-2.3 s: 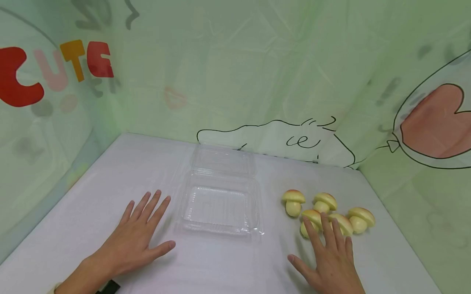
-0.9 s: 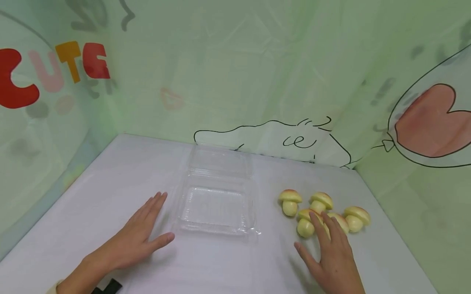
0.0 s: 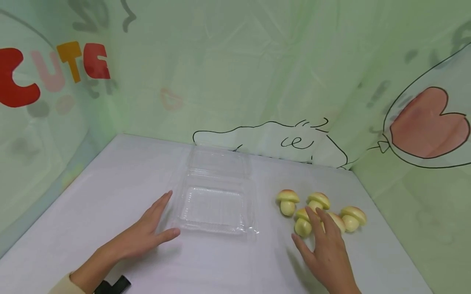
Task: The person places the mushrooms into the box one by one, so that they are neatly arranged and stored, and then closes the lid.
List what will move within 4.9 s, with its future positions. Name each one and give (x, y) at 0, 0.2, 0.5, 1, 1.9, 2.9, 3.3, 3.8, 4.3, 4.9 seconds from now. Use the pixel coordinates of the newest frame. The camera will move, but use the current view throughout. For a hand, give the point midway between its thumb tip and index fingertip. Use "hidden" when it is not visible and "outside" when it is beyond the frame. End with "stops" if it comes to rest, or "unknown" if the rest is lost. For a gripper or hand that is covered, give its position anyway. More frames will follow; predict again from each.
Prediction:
left hand: (187, 209) (188, 208) (189, 206) (193, 204) (197, 201) stops
right hand: (310, 222) (309, 220) (310, 217) (310, 211) (307, 203) (296, 200) (296, 198) (296, 196) stops

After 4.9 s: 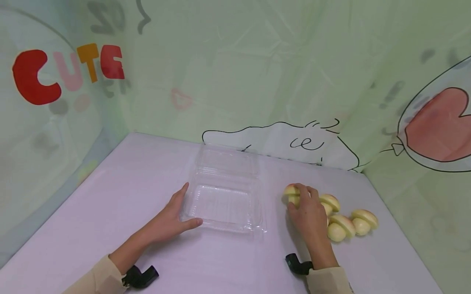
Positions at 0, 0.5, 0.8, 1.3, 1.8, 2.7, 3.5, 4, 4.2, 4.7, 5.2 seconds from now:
yellow toy mushroom with red-tinted cap: (294, 195) (295, 191) (293, 189) (287, 186) (280, 182) (272, 180) (260, 177) (251, 176) (246, 175) (240, 175) (236, 175)
right hand: (305, 193) (305, 190) (303, 188) (297, 186) (291, 183) (282, 180) (270, 177) (261, 177) (257, 176) (249, 175) (246, 175)

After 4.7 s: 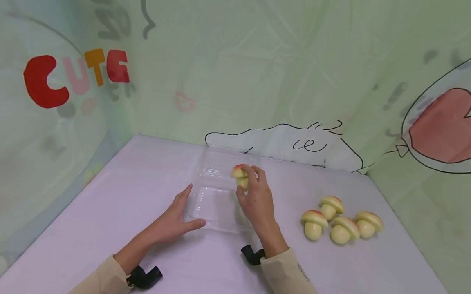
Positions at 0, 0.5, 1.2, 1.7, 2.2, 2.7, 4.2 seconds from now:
yellow toy mushroom with red-tinted cap: (242, 176) (238, 176) (230, 176) (223, 175) (219, 178) (214, 181) (208, 188)
right hand: (252, 177) (248, 176) (240, 175) (234, 175) (229, 178) (223, 181) (219, 187)

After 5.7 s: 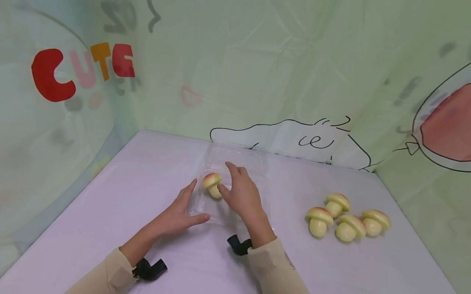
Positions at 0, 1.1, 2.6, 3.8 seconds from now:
right hand: (234, 174) (259, 168) (298, 167) (331, 181)

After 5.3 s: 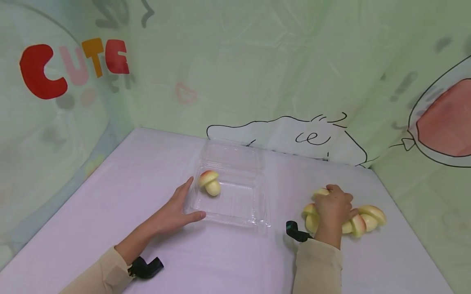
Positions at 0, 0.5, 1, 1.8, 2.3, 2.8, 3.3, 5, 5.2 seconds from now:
yellow toy mushroom with red-tinted cap: (322, 198) (318, 197) (317, 196) (317, 196) (320, 189) (321, 183) (317, 178) (293, 166) (289, 165)
right hand: (336, 193) (331, 193) (331, 193) (332, 192) (335, 185) (335, 178) (330, 174) (305, 161) (301, 160)

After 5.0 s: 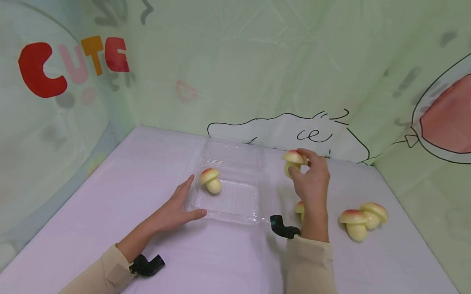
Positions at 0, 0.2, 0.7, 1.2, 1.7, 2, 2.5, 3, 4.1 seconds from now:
yellow toy mushroom with red-tinted cap: (294, 163) (291, 163) (277, 162) (263, 163) (250, 165) (245, 167) (235, 173) (231, 176) (228, 180)
right hand: (307, 158) (303, 158) (289, 158) (274, 160) (261, 164) (254, 166) (244, 171) (240, 175) (239, 178)

